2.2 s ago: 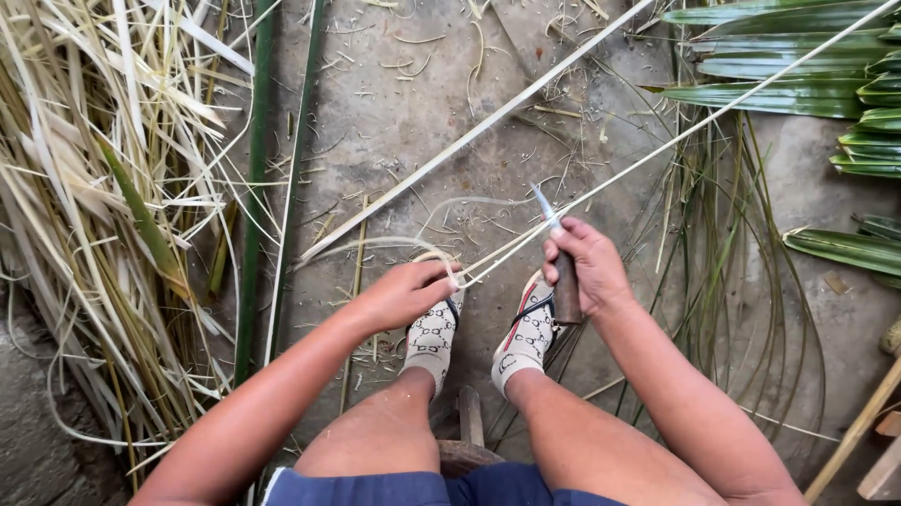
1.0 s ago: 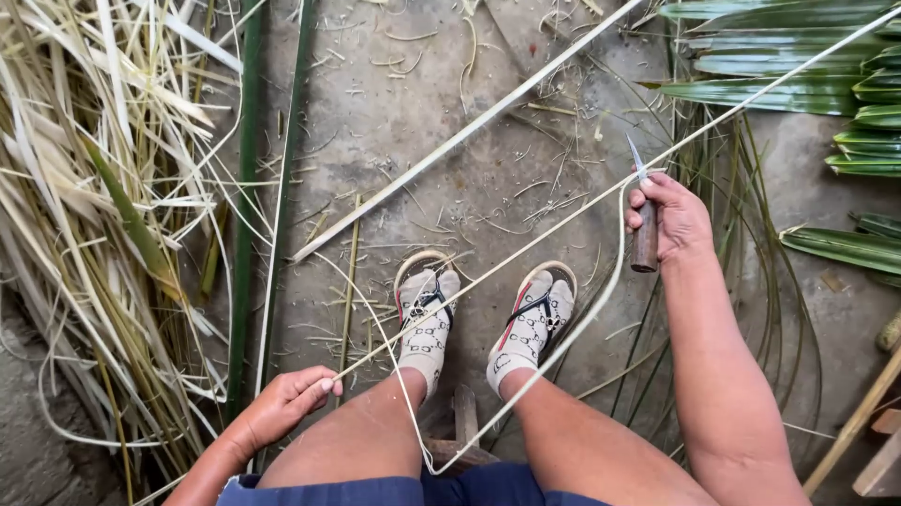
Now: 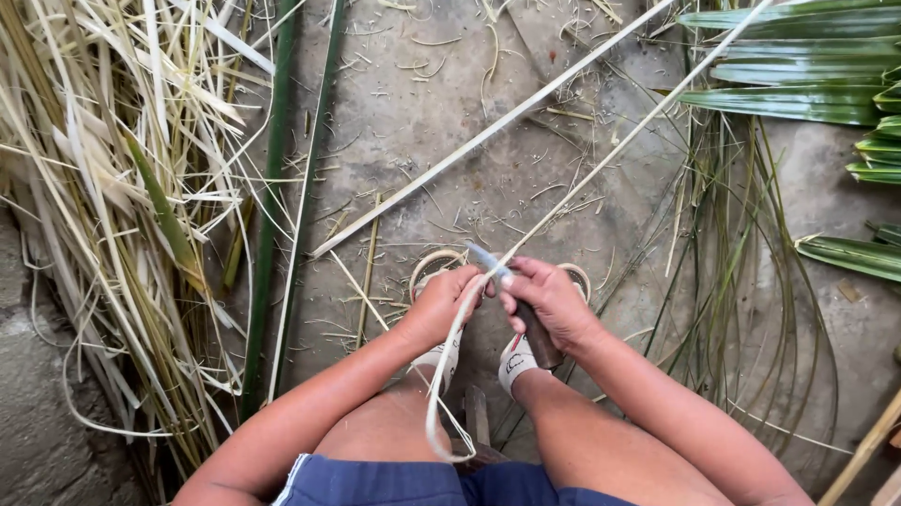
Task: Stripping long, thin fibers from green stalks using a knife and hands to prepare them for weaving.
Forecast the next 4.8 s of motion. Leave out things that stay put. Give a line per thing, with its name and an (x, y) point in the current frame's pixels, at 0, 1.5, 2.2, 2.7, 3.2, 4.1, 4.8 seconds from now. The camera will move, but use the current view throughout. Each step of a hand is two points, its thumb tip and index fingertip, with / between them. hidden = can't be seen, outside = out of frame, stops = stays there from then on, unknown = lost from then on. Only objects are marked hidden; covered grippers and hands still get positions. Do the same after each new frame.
knife with wooden handle: (517, 299) (622, 213) (876, 174) (666, 234) (631, 269) (623, 274) (601, 277)
long thin green-backed stalk strip: (563, 204) (573, 212) (506, 226) (491, 209) (495, 189) (495, 189) (463, 209)
long curly pale fiber: (436, 408) (501, 129) (443, 158) (425, 130) (411, 119) hidden hidden
left hand: (484, 281)/(485, 295) (446, 304)/(458, 301) (399, 348)/(409, 356) (440, 311)/(453, 268) (439, 284)/(427, 262) unknown
right hand: (502, 282)/(498, 266) (614, 182)/(610, 177) outside/(886, 121) (658, 209)/(651, 197) (612, 250)/(610, 235) (607, 268)/(605, 255) (588, 273)/(586, 260)

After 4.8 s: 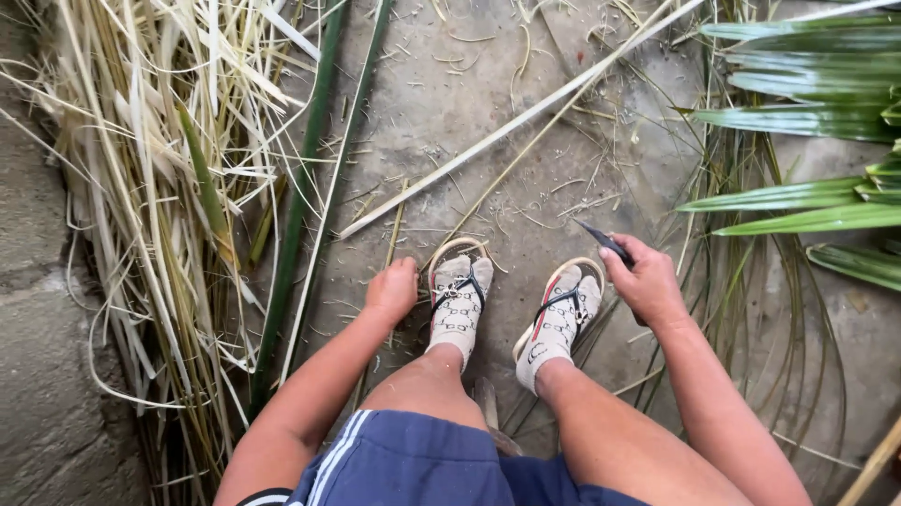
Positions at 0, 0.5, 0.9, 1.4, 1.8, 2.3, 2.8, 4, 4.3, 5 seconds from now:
knife with wooden handle: (619, 257) (621, 275) (610, 331) (641, 365) (657, 391) (736, 429) (693, 304) (584, 203) (614, 157) (695, 144)
long thin green-backed stalk strip: (486, 194) (429, 221) (384, 261) (398, 286) (374, 401) (403, 331) (437, 229) (417, 202) (410, 193) (410, 193)
long wider green-backed stalk strip: (518, 121) (518, 121) (518, 121) (518, 121) (518, 121) (518, 121) (518, 121) (630, 70) (685, 89) (740, 109)
left hand: (417, 280)/(411, 275) (400, 315)/(397, 308) (351, 401)/(351, 396) (339, 478)/(332, 480) (333, 455)/(336, 451) (386, 346)/(387, 338) (419, 253)/(418, 247) (508, 164)/(507, 153) (537, 205)/(542, 204) (570, 197)/(581, 212)
right hand: (607, 253)/(605, 242) (604, 268)/(599, 254) (604, 314)/(600, 303) (632, 356)/(626, 344) (652, 395)/(646, 382) (718, 454)/(711, 422) (692, 289)/(687, 281) (571, 173)/(562, 171) (604, 122)/(607, 133) (738, 85)/(700, 91)

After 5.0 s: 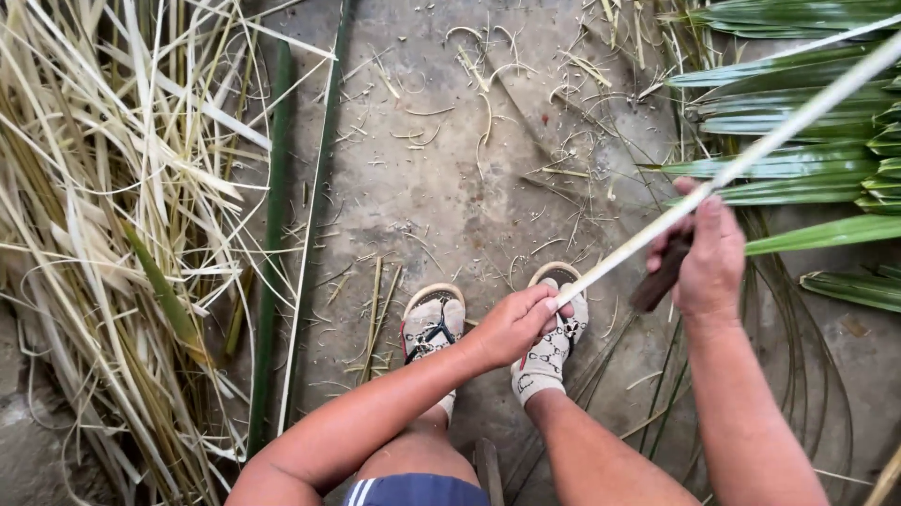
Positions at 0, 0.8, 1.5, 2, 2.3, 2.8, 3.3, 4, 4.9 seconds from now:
knife with wooden handle: (676, 253) (611, 349) (637, 337) (628, 307) (614, 311) (552, 388) (575, 364) (612, 324) (655, 364)
long wider green-backed stalk strip: (718, 180) (677, 234) (636, 250) (647, 257) (650, 266) (640, 279) (617, 333) (765, 288) (754, 267)
short pale sliver: hidden hidden hidden hidden hidden (593, 348) (594, 422) hidden hidden
left hand: (553, 299)/(566, 313) (585, 234)/(608, 238) (652, 202)/(670, 224) (680, 173)/(702, 193) (677, 169)/(704, 189) (688, 129)/(709, 160) (650, 58)/(674, 85) (750, 134)/(818, 173) (776, 181)/(850, 168)
right hand: (715, 200)/(675, 193) (597, 321)/(584, 325) (638, 320)/(607, 347) (633, 309)/(638, 347) (620, 322)/(639, 351) (559, 398)/(577, 385) (536, 505)/(550, 462) (617, 338)/(643, 352) (597, 360)/(594, 352)

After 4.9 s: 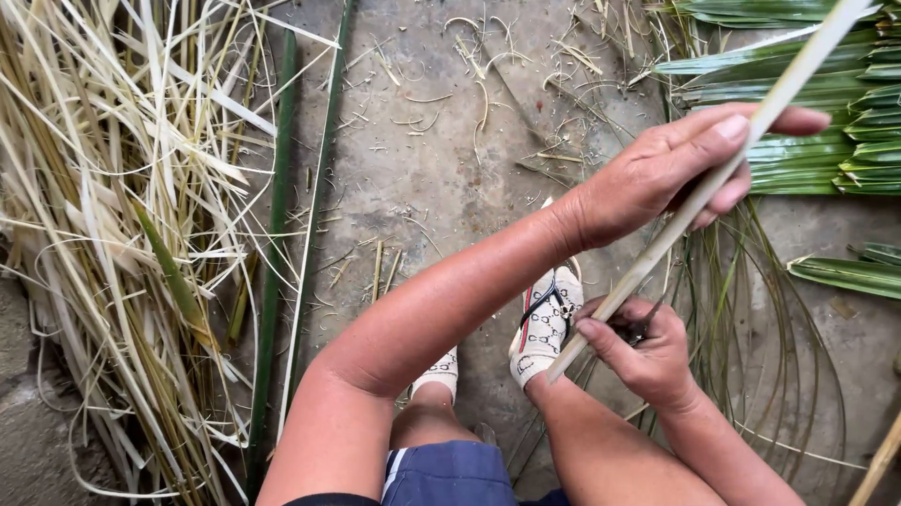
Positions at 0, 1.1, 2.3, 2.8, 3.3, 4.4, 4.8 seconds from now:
knife with wooden handle: (641, 326) (603, 315) (576, 299) (568, 286) (668, 219) (654, 216) (699, 190)
long wider green-backed stalk strip: (711, 186) (695, 153) (607, 134) (617, 146) (660, 164) (636, 172) (609, 210)
long curly pale fiber: hidden hidden hidden hidden (576, 231) (496, 215) (484, 196)
left hand: (742, 132)/(811, 120) (462, 265)/(453, 255) (501, 265)/(514, 276) (502, 284)/(512, 298) (480, 326)/(482, 347) (417, 339)/(434, 341) (331, 416)/(344, 422)
right hand: (586, 324)/(583, 317) (596, 259)/(596, 267) (568, 265)/(548, 257) (546, 251)/(537, 250) (654, 176)/(633, 175) (646, 175)/(638, 177) (690, 154)/(673, 155)

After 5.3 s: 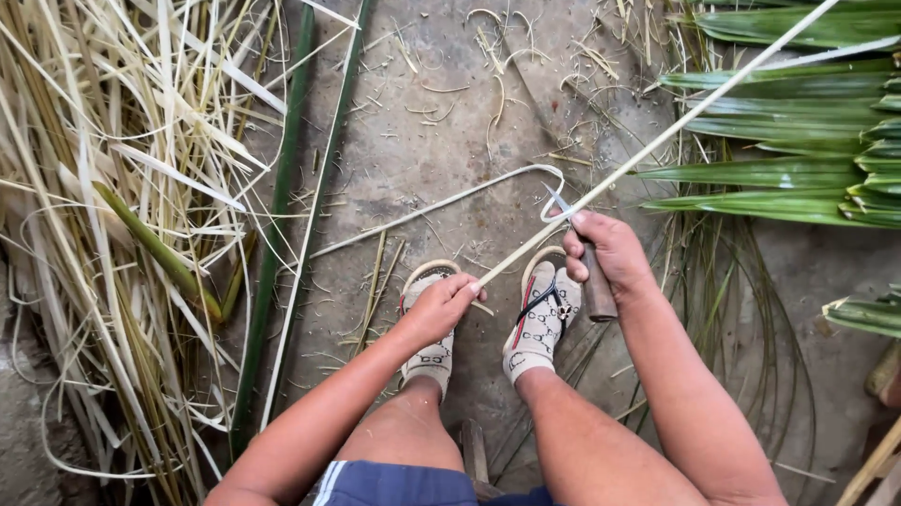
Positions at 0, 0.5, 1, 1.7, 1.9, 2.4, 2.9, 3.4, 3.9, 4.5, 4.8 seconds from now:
knife with wooden handle: (587, 256) (594, 233) (641, 210) (517, 287) (531, 267) (532, 263) (502, 305) (559, 245) (668, 159) (856, 118) (763, 163)
long wider green-backed stalk strip: (619, 171) (587, 179) (603, 184) (549, 168) (541, 164) (531, 159) (540, 163) (546, 169) (546, 199) (479, 245) (499, 266)
long curly pale fiber: (472, 190) (483, 184) (510, 218) (512, 205) (511, 197) (504, 192) (500, 215) (384, 310) (372, 298) (363, 286) (363, 276)
left hand: (475, 288)/(483, 300) (428, 330)/(436, 343) (373, 394)/(370, 413) (435, 318)/(452, 327) (434, 321)/(443, 327) (429, 320)/(440, 331) (428, 331)/(434, 344) (421, 338)/(423, 354) (383, 373)/(382, 391) (336, 422)/(332, 440) (354, 413)/(364, 408)
right hand: (571, 219)/(567, 227) (581, 204)/(577, 204) (630, 172)/(610, 170) (499, 255)/(489, 256) (510, 237)/(501, 235) (505, 231)/(499, 222) (494, 253)/(493, 262) (534, 219)/(533, 222) (659, 120)/(644, 123) (813, 50)/(796, 35) unknown

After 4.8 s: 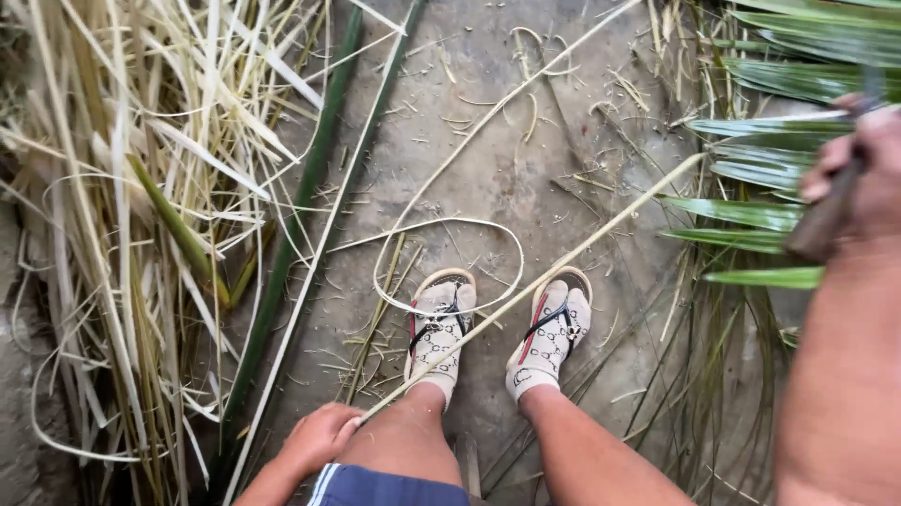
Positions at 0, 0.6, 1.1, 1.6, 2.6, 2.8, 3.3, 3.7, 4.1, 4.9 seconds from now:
knife with wooden handle: (791, 215) (622, 277) (608, 285) (602, 295) (585, 307) (584, 307) (581, 309) (579, 311) (578, 314) (572, 308)
long wider green-backed stalk strip: (528, 288) (449, 260) (449, 260) (449, 260) (431, 239) (424, 258) (431, 281) (412, 312) (367, 353) (385, 338)
long curly pale fiber: (379, 288) (379, 288) (411, 222) (402, 173) (386, 80) stops
left hand: (353, 419)/(363, 415) (399, 250)/(382, 220) (402, 243)/(398, 242) unknown

